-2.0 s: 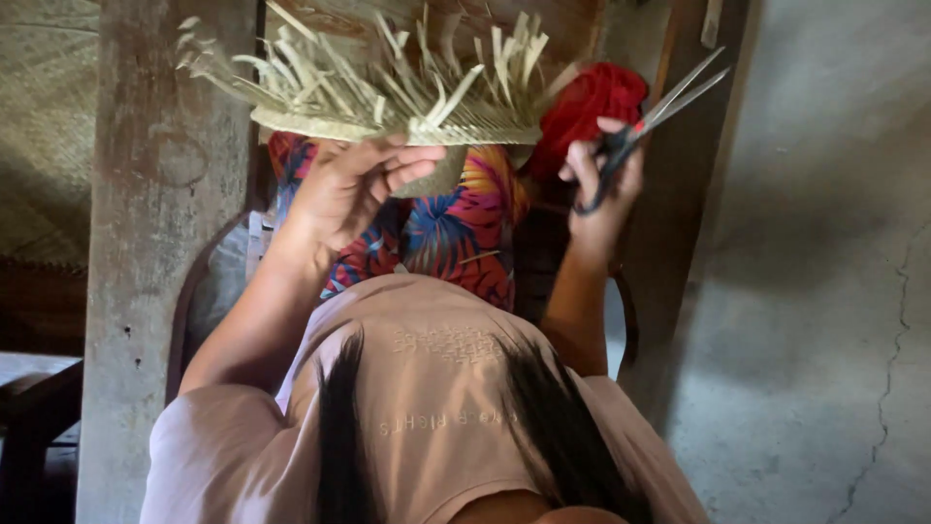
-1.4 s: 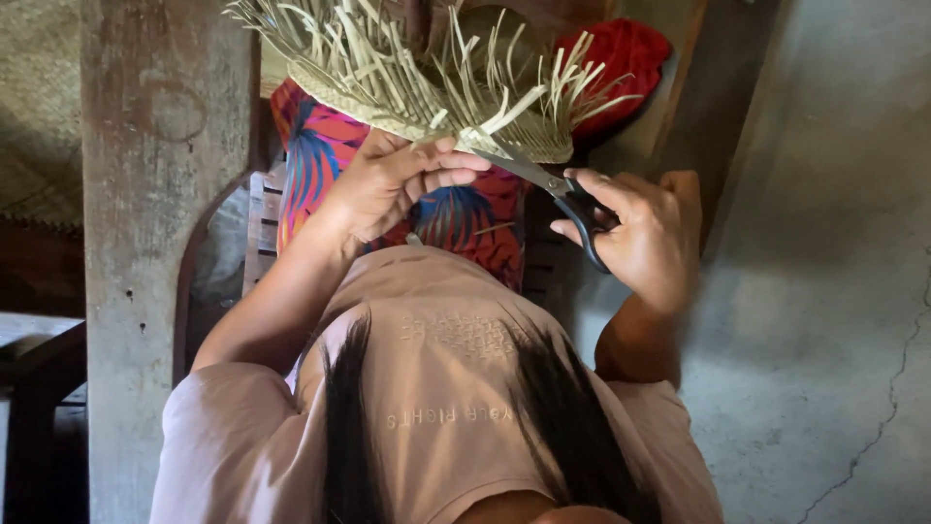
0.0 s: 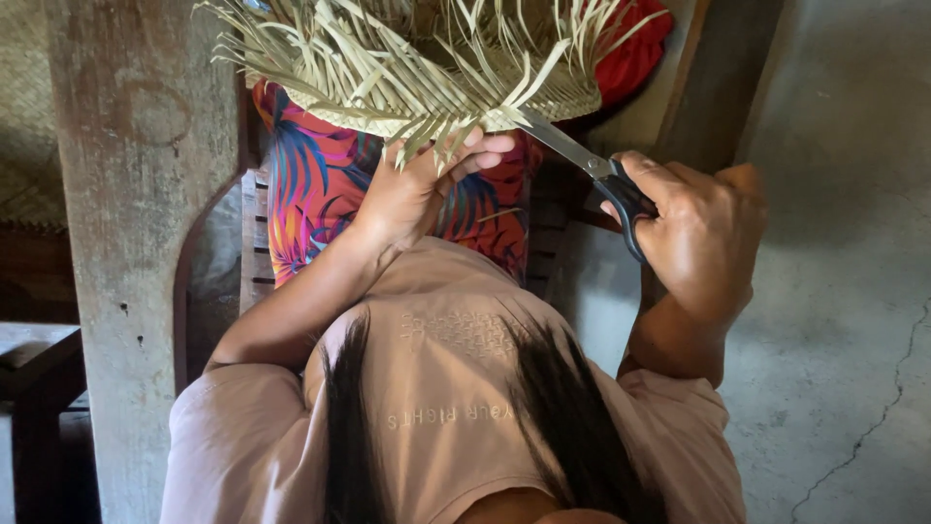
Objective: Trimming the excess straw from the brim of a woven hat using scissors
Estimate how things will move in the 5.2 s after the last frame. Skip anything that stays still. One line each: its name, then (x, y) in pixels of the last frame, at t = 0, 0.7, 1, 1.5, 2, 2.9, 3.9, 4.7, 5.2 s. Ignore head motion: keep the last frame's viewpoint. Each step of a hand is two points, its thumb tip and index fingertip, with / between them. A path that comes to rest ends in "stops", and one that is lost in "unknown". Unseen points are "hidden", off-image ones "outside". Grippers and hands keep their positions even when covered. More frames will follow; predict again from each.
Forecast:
black-handled scissors: (601, 170) (586, 155) (592, 153) (605, 158) (606, 157) (593, 158) (601, 155) (595, 156) (602, 160)
left hand: (464, 142)/(485, 136) (473, 136)/(491, 134) (470, 130)/(497, 123) (474, 128)/(493, 122) (476, 132)/(493, 132) (466, 136)/(493, 134) (479, 131)/(492, 127) stops
right hand: (599, 199)/(623, 163) (574, 184)/(612, 156) (581, 186)/(617, 151) (601, 184)/(631, 151) (608, 177)/(631, 154) (579, 196)/(618, 163) (589, 185)/(624, 158) (580, 198)/(618, 156) (587, 191)/(631, 165)

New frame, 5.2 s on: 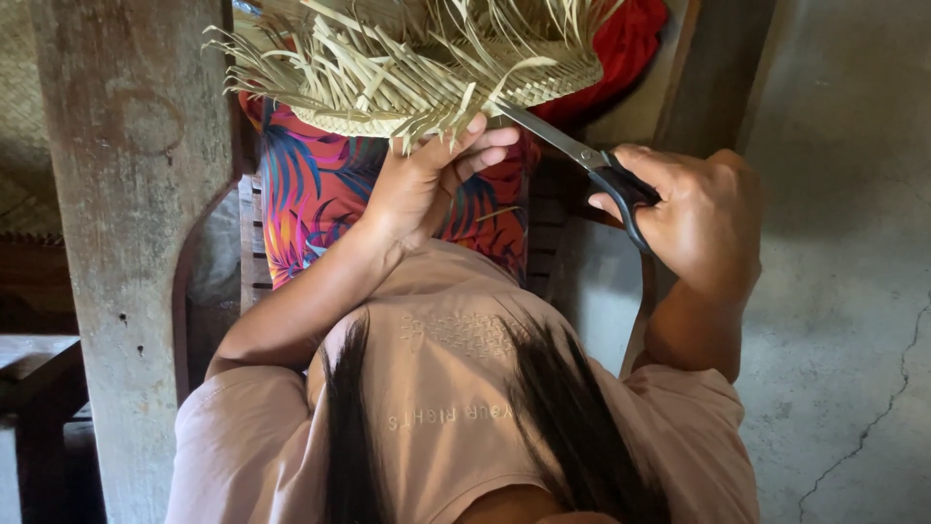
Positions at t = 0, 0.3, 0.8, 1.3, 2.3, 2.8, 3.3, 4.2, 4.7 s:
woven straw hat: (429, 64) (428, 65) (430, 70) (430, 69) (434, 79) (434, 78) (435, 79) (429, 86) (430, 86)
left hand: (469, 131)/(485, 129) (472, 130)/(486, 128) (473, 138)/(490, 132) (472, 136)/(489, 135) (484, 148)/(495, 146) (491, 142)/(501, 140) (483, 147)/(497, 148) stops
right hand: (581, 192)/(625, 166) (582, 192)/(628, 169) (585, 191)/(620, 163) (570, 198)/(614, 170) (590, 198)/(622, 156) (598, 198)/(615, 174) (587, 215)/(627, 174) (580, 199)/(611, 163) (585, 200)/(616, 166)

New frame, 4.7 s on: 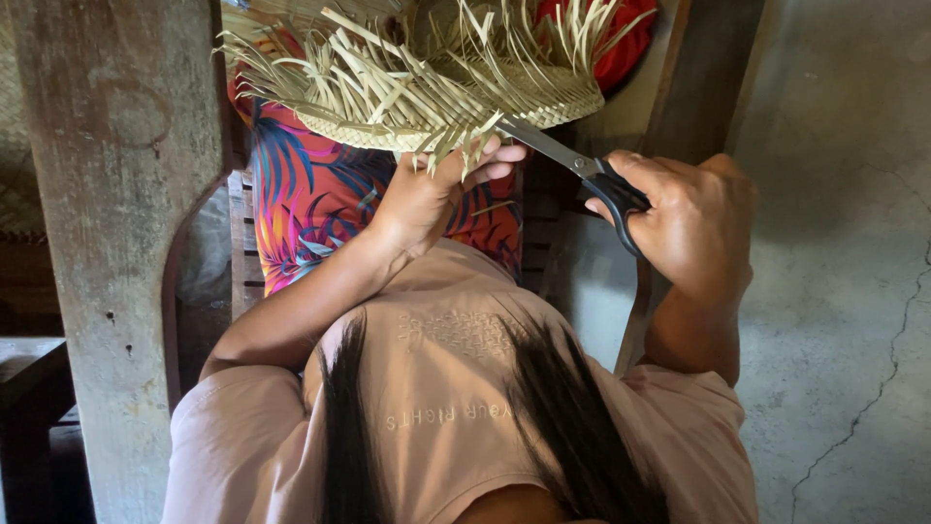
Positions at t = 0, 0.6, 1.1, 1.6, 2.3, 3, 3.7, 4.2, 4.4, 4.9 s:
woven straw hat: (429, 79) (431, 79) (432, 71) (435, 74) (434, 81) (437, 82) (436, 87) (440, 98) (438, 103) (445, 80)
black-handled scissors: (589, 169) (588, 168) (614, 156) (598, 160) (596, 167) (594, 162) (599, 164) (664, 116) (591, 135) (546, 152)
left hand: (480, 148)/(502, 146) (483, 153)/(501, 146) (488, 134)/(500, 153) (480, 137)/(504, 142) (479, 147)/(513, 139) (489, 140)/(498, 158) (490, 144)/(498, 164) (475, 156)/(509, 170) (463, 162)/(492, 174) (487, 115)/(480, 140)
right hand: (585, 196)/(617, 161) (596, 188)/(617, 158) (601, 197)/(632, 161) (599, 179)/(628, 151) (594, 193)/(626, 156) (592, 211)/(608, 169) (597, 213)/(614, 158) (592, 158)/(641, 105) (542, 161)/(587, 101) (519, 161)/(546, 131)

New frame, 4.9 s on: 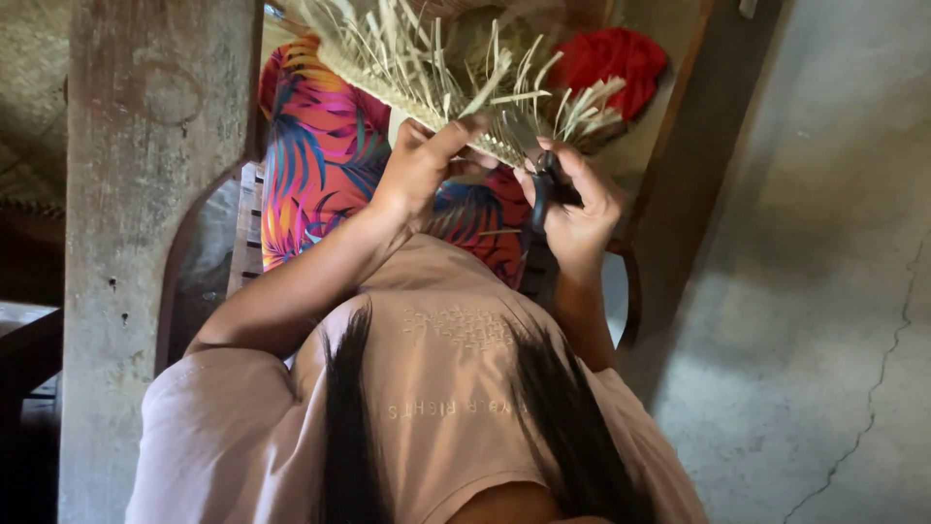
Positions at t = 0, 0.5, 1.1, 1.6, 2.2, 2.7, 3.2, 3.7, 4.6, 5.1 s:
woven straw hat: (454, 87) (435, 78) (429, 61) (435, 62) (439, 64) (443, 63) (448, 63) (448, 69) (449, 76) (449, 77)
black-handled scissors: (541, 163) (564, 127) (576, 169) (580, 170) (584, 166) (587, 167) (600, 173) (595, 171) (588, 173) (582, 172)
left hand: (489, 123)/(481, 146) (475, 126)/(480, 151) (492, 119)/(493, 136) (499, 121)/(502, 136) (495, 135)/(501, 131) (502, 133)/(507, 136) (508, 129)/(512, 136) (507, 135)/(513, 136) (506, 146)/(512, 147) (504, 149)/(513, 149)
right hand: (516, 170)/(542, 142) (532, 158)/(562, 121) (568, 206)/(585, 165) (579, 198)/(592, 165) (584, 193)/(595, 164) (588, 191)/(602, 167) (596, 206)/(607, 168) (595, 197)/(611, 164) (589, 201)/(602, 167) (585, 197)/(599, 161)

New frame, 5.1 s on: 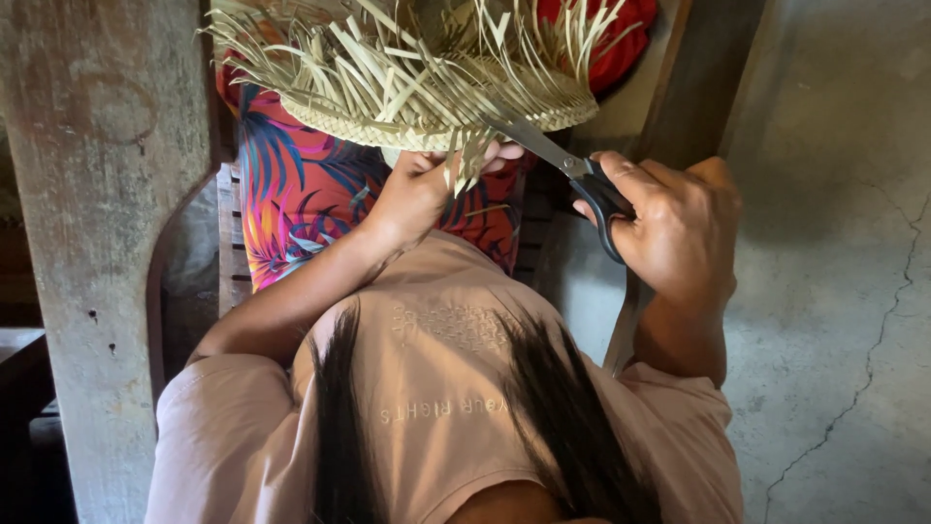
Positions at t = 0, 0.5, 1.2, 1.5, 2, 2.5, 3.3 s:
black-handled scissors: (579, 170) (579, 165) (599, 171) (597, 170) (594, 171) (584, 169) (595, 178)
left hand: (494, 153)/(504, 150) (496, 152)/(504, 152) (476, 148)/(504, 149) (472, 149)/(499, 152) (483, 150)/(508, 149) (478, 152)/(503, 151) (486, 147)/(513, 152)
right hand: (583, 197)/(597, 159) (587, 196)/(600, 167) (596, 212)/(624, 162) (595, 211)/(623, 167) (605, 187)/(621, 165) (589, 194)/(610, 159) (592, 214)/(622, 170)

